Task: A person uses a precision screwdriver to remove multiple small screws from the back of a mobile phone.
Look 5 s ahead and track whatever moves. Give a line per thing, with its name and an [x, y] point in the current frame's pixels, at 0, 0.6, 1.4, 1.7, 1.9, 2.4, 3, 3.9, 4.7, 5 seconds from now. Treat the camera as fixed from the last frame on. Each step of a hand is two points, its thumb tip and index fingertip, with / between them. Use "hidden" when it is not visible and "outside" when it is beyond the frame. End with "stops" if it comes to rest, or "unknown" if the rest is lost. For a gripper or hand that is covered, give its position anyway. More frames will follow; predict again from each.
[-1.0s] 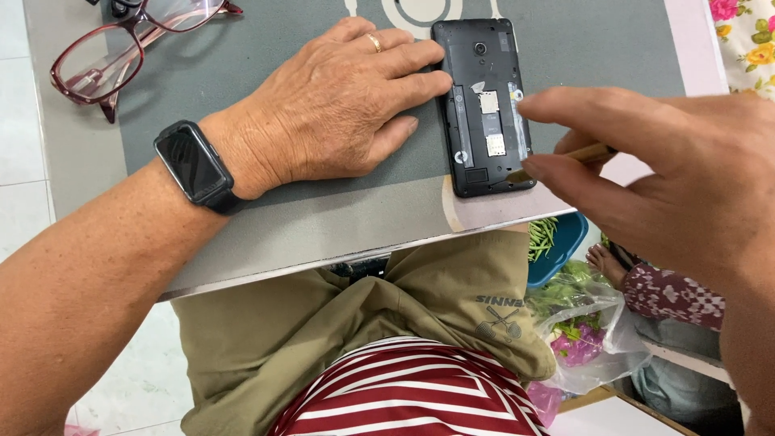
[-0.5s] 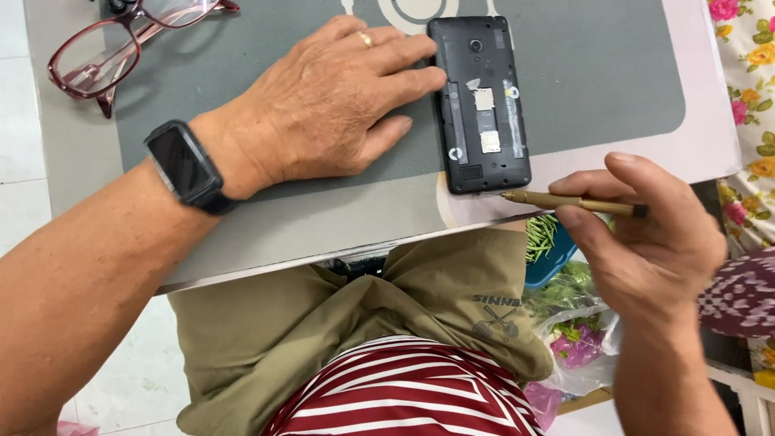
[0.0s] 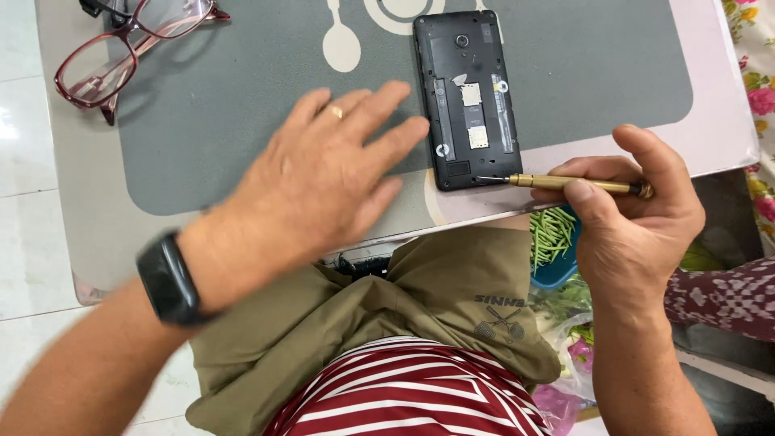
gold precision screwdriver: [567, 184] [561, 185] [559, 190] [558, 192] [557, 194] [553, 200] [517, 215] [507, 220] [615, 64] [623, 54]
left hand: [395, 186]/[423, 125] [426, 244]/[442, 173] [425, 249]/[445, 174] [426, 254]/[448, 175] [425, 255]/[450, 178] [427, 256]/[457, 178] [432, 256]/[462, 175] [431, 251]/[460, 176] [501, 86]/[485, 57] [522, 40]/[491, 47]
right hand: [575, 181]/[620, 132] [573, 175]/[614, 134] [561, 186]/[612, 145] [562, 196]/[616, 152] [563, 202]/[614, 158] [557, 210]/[603, 179] [535, 241]/[543, 237] [516, 250]/[530, 251] [622, 64]/[655, 14] [633, 52]/[663, 2]

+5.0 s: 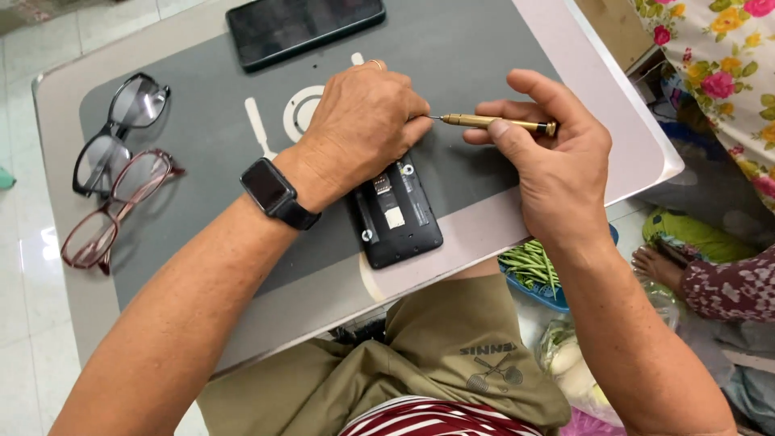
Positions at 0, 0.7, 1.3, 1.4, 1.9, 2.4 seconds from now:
gold precision screwdriver: [493, 122] [514, 98] [458, 23] [456, 30] [453, 48] [495, 82]
left hand: [424, 119]/[398, 132] [325, 76]/[289, 98] [316, 196]/[311, 204] [315, 200]/[307, 210] stops
right hand: [496, 121]/[510, 76] [494, 98]/[510, 42] [452, 27]/outside [450, 26]/outside [446, 42]/outside [485, 66]/[514, 28]

